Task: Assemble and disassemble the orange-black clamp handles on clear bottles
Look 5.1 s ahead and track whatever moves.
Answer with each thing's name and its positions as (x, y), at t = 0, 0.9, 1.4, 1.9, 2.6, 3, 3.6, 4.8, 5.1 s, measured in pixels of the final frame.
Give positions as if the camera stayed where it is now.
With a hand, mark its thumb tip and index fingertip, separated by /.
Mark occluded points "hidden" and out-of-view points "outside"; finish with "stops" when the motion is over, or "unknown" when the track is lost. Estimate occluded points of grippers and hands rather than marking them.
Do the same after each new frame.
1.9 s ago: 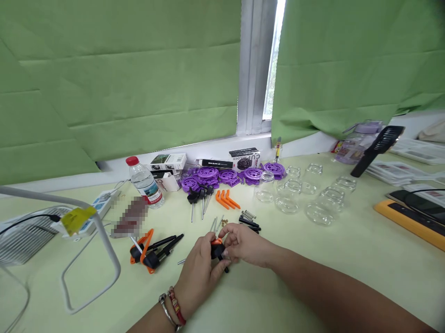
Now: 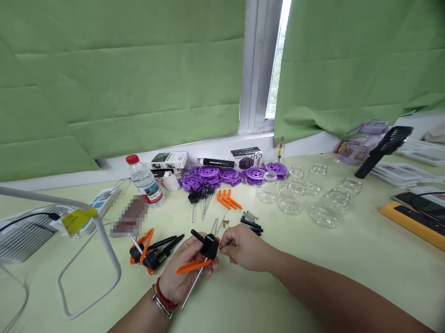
black pump head with metal tube: (209, 246) (181, 222) (184, 228) (184, 228) (167, 216) (173, 195) (179, 199) stops
orange lever handle: (195, 265) (176, 244) (184, 246) (193, 241) (238, 189) (239, 200) stops
black plastic nozzle sleeve: (287, 277) (287, 277) (287, 277) (287, 277) (287, 277) (287, 277) (287, 265) (256, 240) (250, 249)
thin metal pin: (223, 245) (204, 222) hidden hidden (213, 229) stops
small metal spring: hidden hidden hidden hidden hidden hidden hidden (242, 241) (234, 234)
left hand: (207, 240)/(210, 241) (175, 223)/(182, 219) (183, 228)/(187, 218) (185, 229)/(185, 219) (162, 219)/(168, 213) (183, 195)/(172, 201) (186, 196)/(179, 205) (239, 242)/(240, 242) (228, 235)/(231, 235)
right hand: (223, 252)/(224, 254) (211, 244)/(205, 237) (196, 230)/(197, 237) (191, 242)/(198, 240) (234, 196)/(240, 195) (250, 206)/(248, 201) (290, 268)/(294, 269) (258, 228)/(261, 239) (252, 244)/(258, 248)

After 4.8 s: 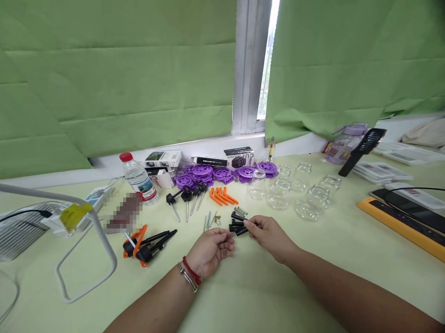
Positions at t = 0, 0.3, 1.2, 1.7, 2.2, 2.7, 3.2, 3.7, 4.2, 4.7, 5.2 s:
black plastic nozzle sleeve: (243, 231) (238, 241) (241, 234) stops
small metal spring: (232, 234) (224, 228) (238, 211) (240, 206) (239, 206) (243, 209) stops
left hand: (228, 235)/(229, 234) (219, 229)/(221, 229) (235, 209)/(234, 209) (242, 199)/(241, 200) (235, 199)/(234, 200) (206, 191)/(204, 191) (213, 198)/(211, 197) (219, 205)/(217, 205) (204, 239)/(205, 236) (193, 237)/(196, 229) (185, 232)/(188, 226)
right hand: (245, 221)/(249, 232) (240, 237)/(247, 240) (241, 212)/(240, 212) (238, 208)/(236, 207) (240, 209)/(238, 206) (251, 201)/(248, 199) (241, 206)/(237, 202) (246, 206)/(244, 208) (226, 190)/(221, 190) stops

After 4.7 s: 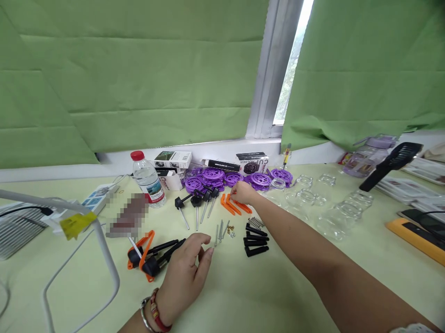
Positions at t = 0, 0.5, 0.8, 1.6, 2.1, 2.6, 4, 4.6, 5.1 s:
black pump head with metal tube: (151, 266) (151, 266) (151, 266) (163, 260) (200, 269) (207, 240) (212, 242) (212, 239) (208, 236)
orange lever handle: (146, 251) (146, 251) (146, 251) (154, 239) (192, 276) (203, 228) hidden hidden hidden
black plastic nozzle sleeve: (177, 247) (177, 247) (177, 247) (180, 245) (216, 254) (223, 247) (222, 257) (223, 251) (224, 249)
left hand: (210, 252)/(212, 243) (201, 246)/(203, 238) (165, 227)/(170, 227) (156, 276)/(169, 264) (204, 277)/(210, 262) (230, 270)/(207, 226) (222, 256)/(211, 230) (224, 255)/(210, 230) (229, 257)/(207, 224)
right hand: (234, 197)/(233, 198) (236, 196)/(235, 199) (252, 219)/(251, 223) (254, 223)/(252, 227) (223, 263)/(209, 250) (225, 249)/(221, 246) (229, 264)/(218, 256) (230, 255)/(221, 247) (232, 255)/(237, 268)

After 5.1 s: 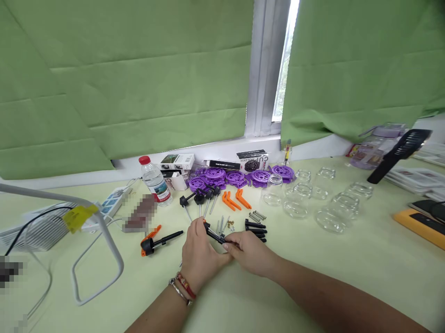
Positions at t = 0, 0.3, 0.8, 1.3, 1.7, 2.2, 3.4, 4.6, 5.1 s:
black pump head with metal tube: (208, 229) (199, 233) (196, 238) stops
black plastic nozzle sleeve: (222, 240) (231, 239) (241, 244) (241, 251) (243, 246) (263, 246) hidden (256, 248) (256, 248)
left hand: (227, 248)/(207, 218) (207, 232)/(201, 218) (225, 247)/(227, 237) (243, 258)/(245, 259) (242, 254)/(239, 254) (236, 249)/(233, 250) (229, 247)/(237, 242) (227, 248)/(232, 243) (228, 249)/(233, 246)
right hand: (229, 246)/(234, 257) (233, 243)/(238, 251) (244, 245)/(257, 253) (242, 249)/(261, 257) (245, 243)/(260, 253) (267, 245)/(261, 242) (233, 242)/(232, 250) (252, 212)/(244, 209) (262, 220)/(257, 221)

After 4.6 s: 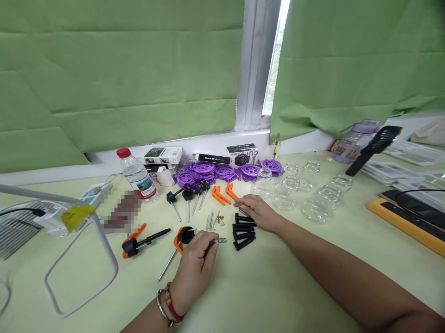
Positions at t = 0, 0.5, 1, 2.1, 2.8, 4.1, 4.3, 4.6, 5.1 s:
right hand: (242, 207)/(233, 204) (251, 214)/(247, 215) (252, 221)/(249, 228) (237, 209)/(236, 213) (249, 210)/(237, 214) (239, 207)/(235, 210) (235, 208)/(233, 213) (232, 209)/(231, 212) (222, 212)/(222, 217)

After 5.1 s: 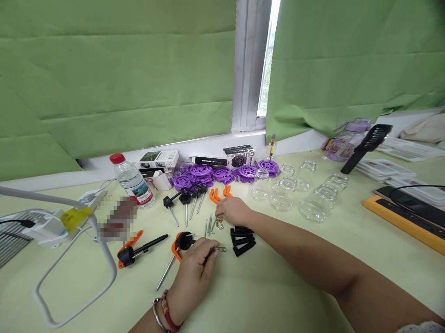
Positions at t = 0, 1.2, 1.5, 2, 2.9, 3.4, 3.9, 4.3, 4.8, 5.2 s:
black pump head with metal tube: (185, 240) (185, 240) (185, 240) (185, 240) (188, 244) (182, 234) (170, 224) (171, 230) (146, 224) (165, 221)
orange lever handle: (176, 251) (176, 251) (176, 251) (176, 251) (168, 276) (160, 260) (161, 247) (167, 247) (191, 256) (218, 193)
left hand: (217, 252)/(224, 251) (219, 252)/(226, 250) (220, 253)/(226, 249) (175, 228)/(173, 222) (191, 248)/(191, 234) (176, 236)/(180, 224) (164, 225)/(167, 213) (172, 225)/(175, 218) (145, 218)/(150, 215) (171, 221)/(166, 218)
right hand: (221, 216)/(220, 220) (247, 218)/(240, 217) (239, 239)/(234, 234) (260, 209)/(259, 215) (205, 241)/(199, 243) (205, 232)/(204, 239) (211, 233)/(213, 238) (193, 234)/(201, 245) (182, 245)/(188, 250) (215, 196)/(219, 196)

